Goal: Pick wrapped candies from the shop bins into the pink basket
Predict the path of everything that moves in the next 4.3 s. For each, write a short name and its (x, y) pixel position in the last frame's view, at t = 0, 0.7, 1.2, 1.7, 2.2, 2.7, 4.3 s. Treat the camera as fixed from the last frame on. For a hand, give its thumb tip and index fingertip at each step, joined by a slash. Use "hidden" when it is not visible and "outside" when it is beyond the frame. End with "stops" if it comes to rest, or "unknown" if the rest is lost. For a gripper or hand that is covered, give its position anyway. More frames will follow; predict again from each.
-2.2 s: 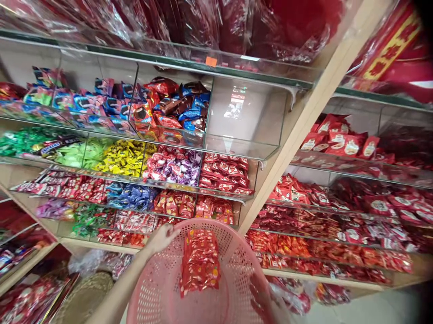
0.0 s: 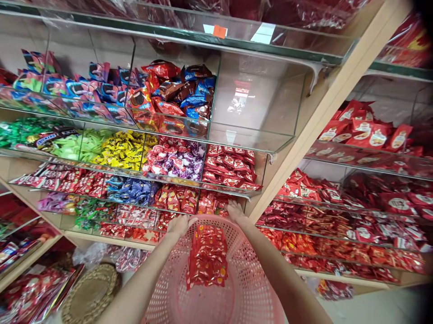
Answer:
red wrapped candy packet: hidden (221, 256) (211, 268) (208, 268) hidden hidden hidden
red wrapped candy packet: hidden hidden hidden hidden (225, 211) (182, 264) (184, 266)
right hand: (229, 214)/(225, 210) (220, 255)/(220, 255) (210, 263)/(215, 265) (210, 261)/(216, 271) (226, 210)/(224, 210) (181, 271)/(181, 266) (185, 278)/(180, 279)

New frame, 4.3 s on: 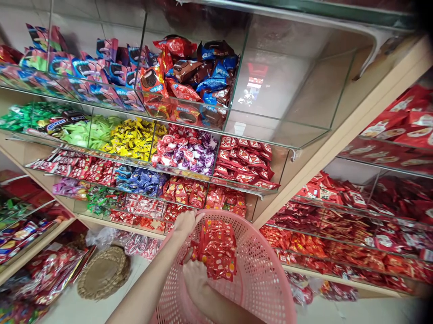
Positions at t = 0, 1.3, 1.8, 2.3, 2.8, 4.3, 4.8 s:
pink plastic basket: (222, 279) (222, 274) (225, 266) (217, 252) (217, 258) (217, 249) (217, 242)
right hand: (191, 269)/(186, 270) (214, 238)/(213, 242) (188, 256)/(190, 251) (219, 201)/(218, 193) (225, 197)/(226, 195) (217, 204)/(217, 204) (209, 200)/(213, 200)

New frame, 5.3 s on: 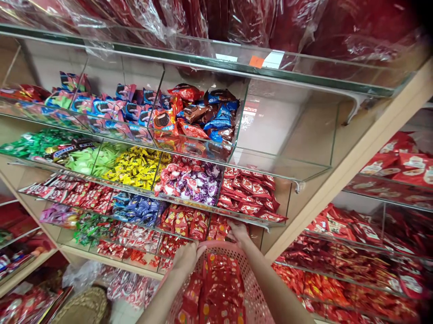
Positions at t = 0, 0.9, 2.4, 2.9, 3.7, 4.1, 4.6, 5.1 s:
pink plastic basket: (222, 293) (231, 323) (232, 307) (226, 299) (222, 323) outside stops
red wrapped candy packet: hidden hidden hidden hidden (242, 236) (244, 251) (239, 265) (232, 270)
left hand: (205, 245)/(198, 249) (205, 247)/(199, 249) (205, 246)/(198, 248) (205, 245)/(198, 247) (186, 268)/(194, 251) (182, 279)/(187, 273) (190, 281)/(187, 278) (196, 299)/(199, 297)

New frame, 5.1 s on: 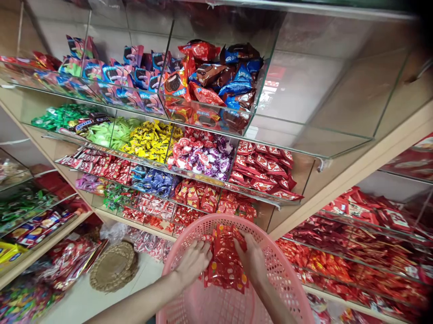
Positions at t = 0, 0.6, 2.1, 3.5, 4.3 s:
left hand: (205, 258)/(207, 257) (198, 258)/(208, 257) (199, 244)/(198, 248) (195, 227)/(194, 223) (195, 228)/(195, 224)
right hand: (238, 240)/(237, 230) (237, 241)/(236, 232) (204, 250)/(205, 237) unknown

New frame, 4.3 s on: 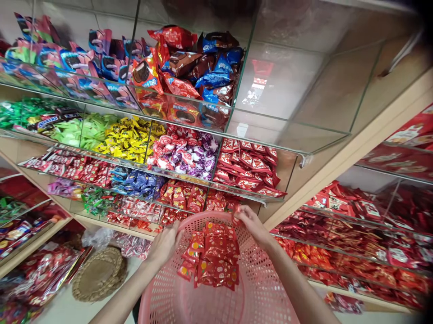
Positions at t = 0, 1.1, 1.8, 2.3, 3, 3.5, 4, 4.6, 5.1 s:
red wrapped candy packet: (236, 215) (208, 268) (194, 247) (198, 243) (200, 241) (200, 238) (200, 238) hidden hidden
red wrapped candy packet: hidden hidden hidden hidden hidden hidden hidden (222, 249) (223, 268)
left hand: (181, 231)/(181, 227) (208, 253)/(203, 264) (196, 249)/(197, 234) (197, 243)/(201, 231) (197, 244)/(199, 230) (195, 248)/(196, 232) (201, 240)/(202, 229) (218, 252)/(220, 240) (213, 259)/(219, 253)
right hand: (236, 214)/(236, 212) (216, 263)/(211, 273) (201, 244)/(202, 246) (202, 253)/(202, 248) (234, 219)/(230, 219) (235, 208)/(236, 206) (238, 215)/(237, 219) (228, 248)/(227, 250) (234, 260)/(234, 269)

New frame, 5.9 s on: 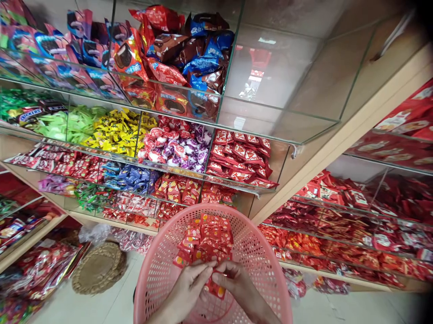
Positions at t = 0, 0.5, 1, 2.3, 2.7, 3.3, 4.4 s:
pink plastic basket: (212, 273) (212, 273) (212, 273) (208, 262) (208, 260) (207, 249) (206, 248)
red wrapped candy packet: (215, 283) (215, 284) (217, 279) (210, 232) (207, 231) hidden hidden
left hand: (212, 268)/(221, 265) (213, 269)/(211, 281) (214, 275)/(211, 284) (171, 211)/(173, 217) (177, 214)/(176, 225) (177, 216)/(182, 220) (177, 215)/(182, 217)
right hand: (216, 277)/(216, 282) (215, 281)/(213, 281) (219, 274)/(217, 275) (214, 233)/(209, 229) (211, 237)/(206, 232) (211, 242)/(207, 230) (239, 203)/(229, 193)

